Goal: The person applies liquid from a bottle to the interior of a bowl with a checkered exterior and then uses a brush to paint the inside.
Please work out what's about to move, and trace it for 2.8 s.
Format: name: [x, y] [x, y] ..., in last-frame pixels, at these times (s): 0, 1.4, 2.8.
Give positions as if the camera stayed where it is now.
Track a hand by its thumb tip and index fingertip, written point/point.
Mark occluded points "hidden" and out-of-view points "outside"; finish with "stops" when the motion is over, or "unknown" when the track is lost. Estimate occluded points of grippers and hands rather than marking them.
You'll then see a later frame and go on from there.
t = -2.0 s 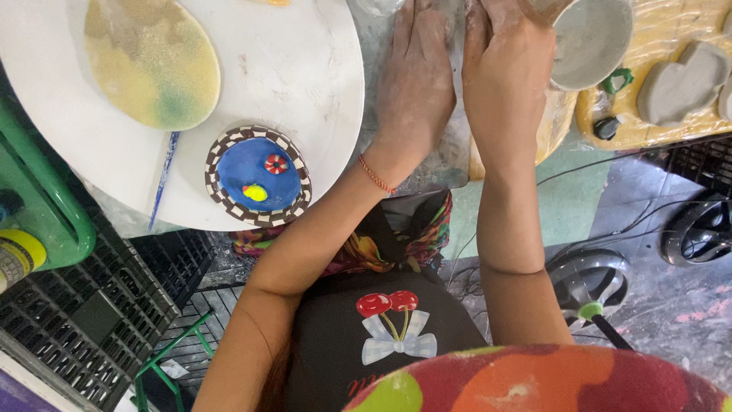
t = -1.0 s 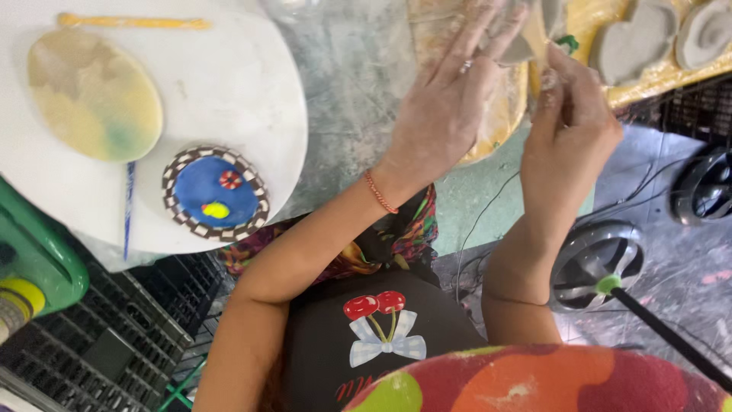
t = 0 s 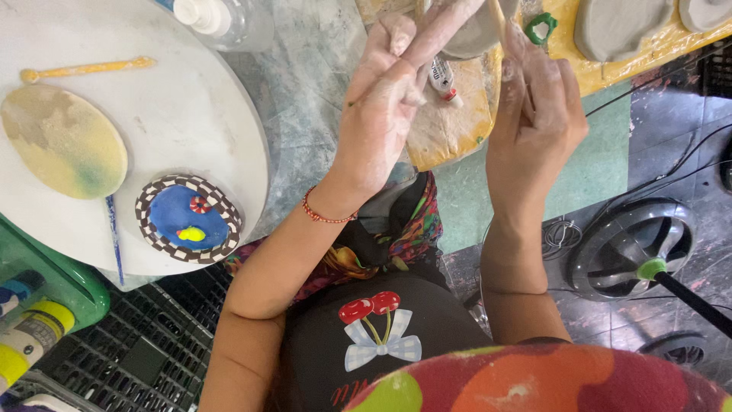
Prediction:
wooden clay modelling tool: [500, 29] [498, 56] [510, 49]
left hand: [411, 71]/[418, 40] [477, 34]/[479, 6] unknown
right hand: [516, 71]/[517, 44] [519, 84]/[514, 67] [532, 72]/[524, 59]

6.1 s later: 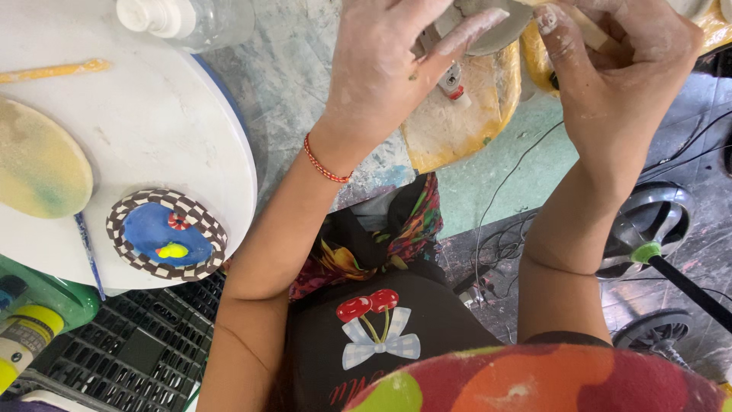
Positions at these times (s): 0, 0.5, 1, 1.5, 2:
wooden clay modelling tool: [583, 27] [571, 28] [565, 22] [566, 13] [572, 17]
left hand: [484, 27]/outside [469, 15]/outside [464, 3]/outside [469, 12]/outside [467, 10]/outside
right hand: [560, 35]/[562, 14] [556, 46]/[556, 17] [559, 43]/[561, 11] [560, 43]/[577, 17] [555, 37]/[568, 9]

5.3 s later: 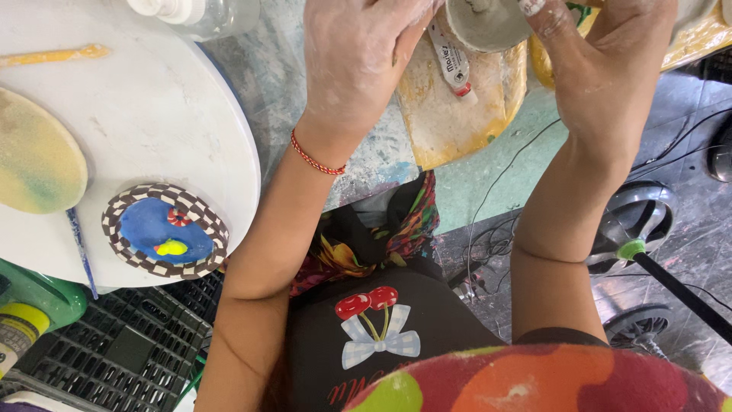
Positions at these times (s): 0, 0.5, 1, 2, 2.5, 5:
wooden clay modelling tool: [586, 3] hidden hidden [541, 8] [383, 48] [383, 48]
right hand: [535, 10]/outside [539, 20]/outside [590, 14]/outside [539, 76]/[551, 56] [331, 185]/[351, 126] [215, 215]/[179, 183]

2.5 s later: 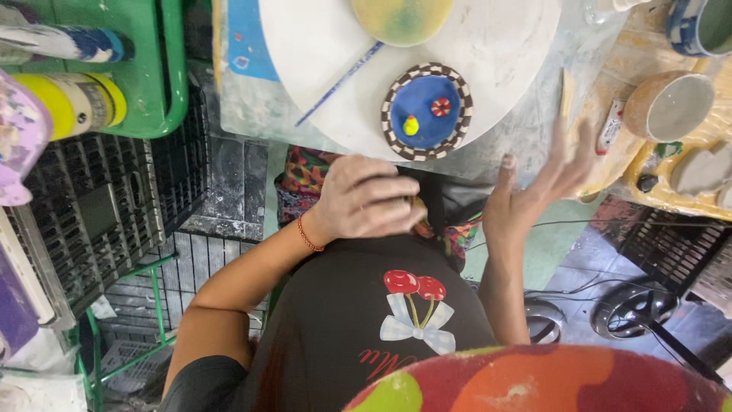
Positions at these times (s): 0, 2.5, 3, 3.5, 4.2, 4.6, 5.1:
small bottle of white liquid: hidden hidden hidden [451, 107] [422, 145] [409, 164] [415, 187]
black bottle cap: hidden hidden hidden [449, 39] [390, 124] [359, 148] [378, 175]
right hand: [512, 153]/[560, 123] [441, 115]/[465, 73] [434, 112]/[460, 65] [486, 118]/[431, 41] [395, 159]/[433, 100] [396, 170]/[422, 128] [407, 177]/[430, 155]

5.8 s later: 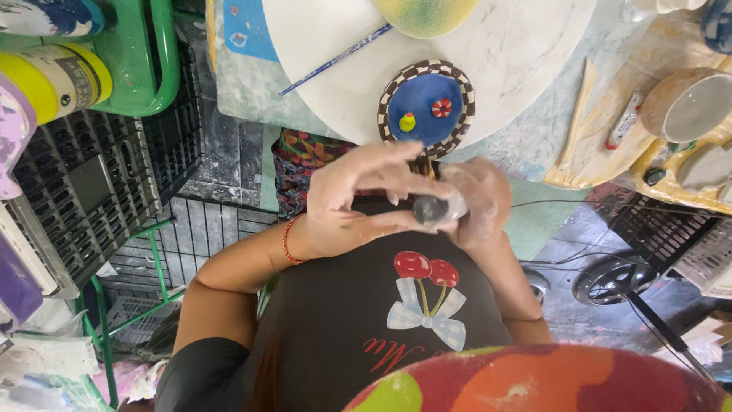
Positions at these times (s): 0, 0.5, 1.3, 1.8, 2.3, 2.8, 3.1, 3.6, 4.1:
small bottle of white liquid: [451, 207] [454, 220] [445, 176] [474, 171] [477, 164] [514, 146] [502, 137] [532, 146] [539, 148]
black bottle cap: [429, 209] [434, 219] [426, 183] [477, 183] [436, 166] [381, 78] [385, 74] [372, 107] [390, 146]
left hand: [420, 227]/[413, 149] [427, 235]/[458, 192] [476, 178]/[428, 158] [465, 208]/[483, 161] [463, 174]/[433, 139] [383, 92]/[380, 66] [384, 89]/[378, 59] [379, 104]/[384, 94] [425, 167]/[394, 139]
right hand: [419, 209]/[455, 173] [438, 224]/[456, 175] [431, 182]/[470, 153] [458, 188]/[480, 147] [455, 169]/[488, 139] [491, 156]/[520, 126] [481, 146]/[513, 119] [501, 151]/[544, 121] [522, 170]/[550, 118]

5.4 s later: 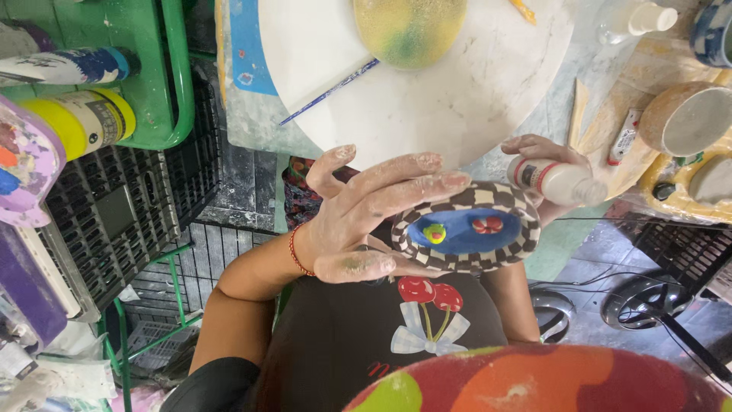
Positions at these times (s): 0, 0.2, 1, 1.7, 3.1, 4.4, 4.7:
checkered bowl with blue interior: [465, 228] [457, 217] [427, 124] [420, 117] [414, 119] stops
small bottle of white liquid: [554, 181] [552, 182] [490, 156] [482, 153] [474, 153] [477, 137] [479, 126]
black bottle cap: hidden hidden [386, 145] [358, 129] [362, 135] stops
left hand: [444, 266]/[399, 250] [452, 263]/[408, 229] [421, 182]/[392, 138] [370, 160]/[376, 120] [361, 160]/[381, 125] [354, 151]/[384, 126] [355, 141]/[385, 117]
right hand: [534, 185]/[542, 154] [532, 168]/[562, 147] [474, 159]/[497, 141] [476, 162]/[488, 137] [471, 165]/[480, 137] [476, 150]/[487, 124] [472, 137]/[491, 114]

